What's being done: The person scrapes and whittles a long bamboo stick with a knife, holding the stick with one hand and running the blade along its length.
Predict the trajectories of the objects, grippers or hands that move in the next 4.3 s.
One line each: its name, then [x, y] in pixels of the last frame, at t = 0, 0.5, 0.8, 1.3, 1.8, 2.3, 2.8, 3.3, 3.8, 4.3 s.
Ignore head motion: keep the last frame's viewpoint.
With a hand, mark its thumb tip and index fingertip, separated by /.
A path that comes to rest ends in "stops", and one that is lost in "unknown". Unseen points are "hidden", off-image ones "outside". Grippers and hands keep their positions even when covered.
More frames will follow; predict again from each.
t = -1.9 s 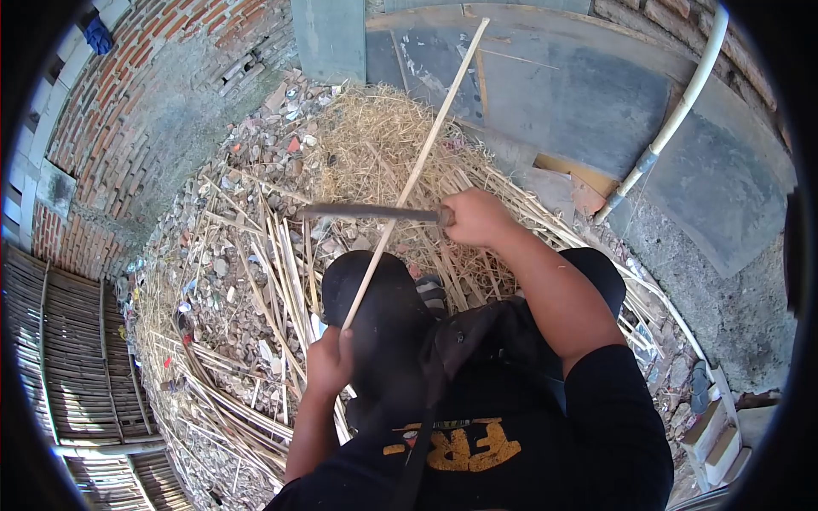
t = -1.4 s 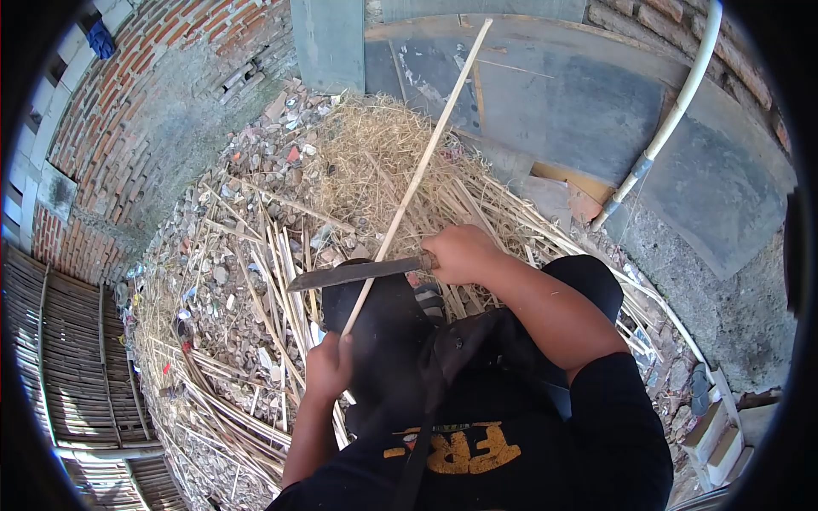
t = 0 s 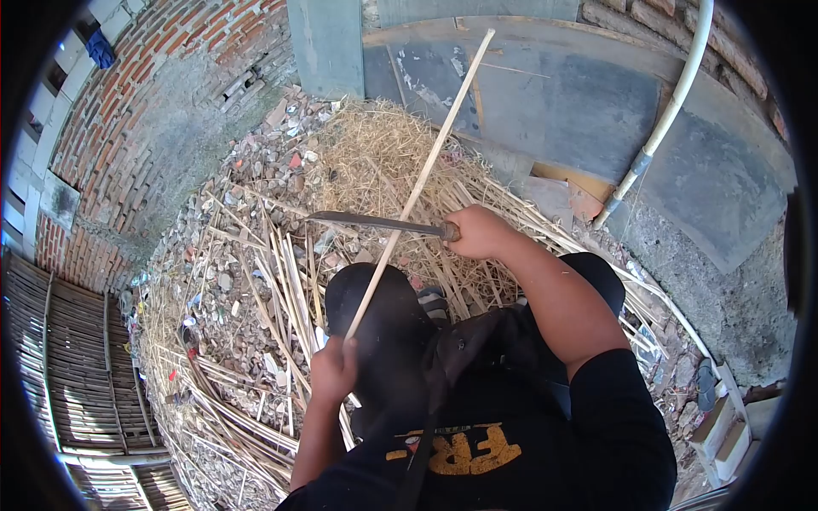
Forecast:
long knife with wooden handle: [385, 224] [385, 223] [385, 222] [385, 220] [384, 220] [384, 220] [403, 198] [396, 207] [402, 198] [426, 176]
right hand: [454, 244]/[454, 238] [453, 243]/[453, 239] [452, 244]/[452, 240] [450, 246]/[450, 241] [448, 247]/[448, 242] [447, 247]/[450, 243] [468, 230]/[466, 219] [465, 233]/[463, 226] [462, 233]/[464, 223] [473, 217]/[476, 204]

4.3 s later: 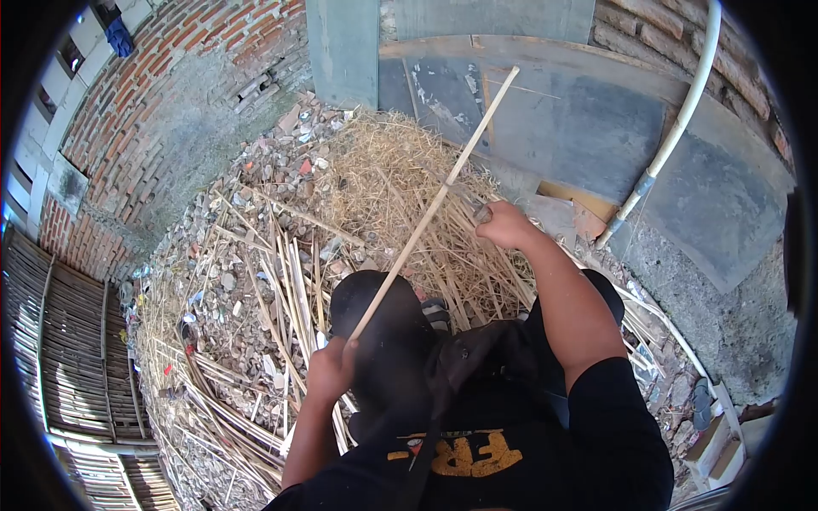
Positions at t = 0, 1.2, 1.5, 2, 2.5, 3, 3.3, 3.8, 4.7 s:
long knife with wooden handle: [437, 189] [394, 254] [394, 252] [394, 253] [393, 252] [390, 256] [404, 234] [398, 235] [396, 251]
right hand: [480, 231]/[483, 219] [467, 263]/[463, 253] [457, 269]/[459, 257] [457, 266]/[460, 254] [458, 267]/[461, 260] [463, 265]/[463, 255] [466, 259]/[463, 248] [464, 257]/[462, 250] [470, 265]/[468, 259]

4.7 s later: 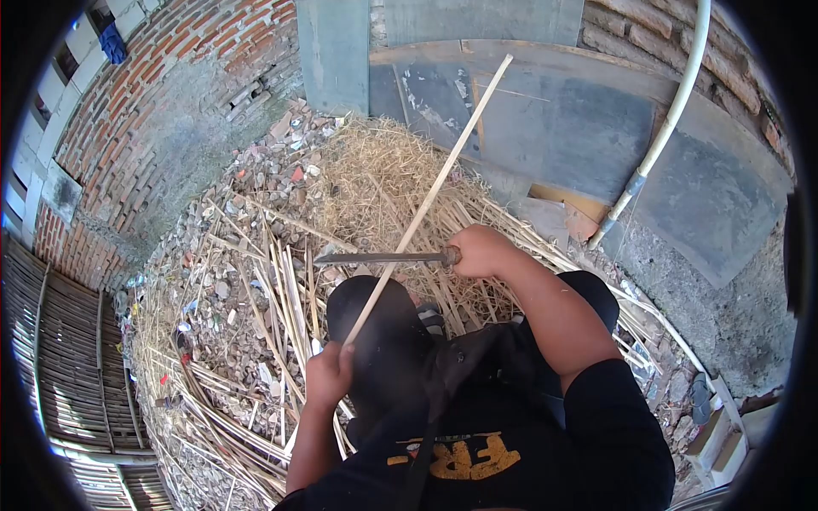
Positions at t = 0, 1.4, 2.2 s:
long knife with wooden handle: [389, 257] [396, 232] [378, 267]

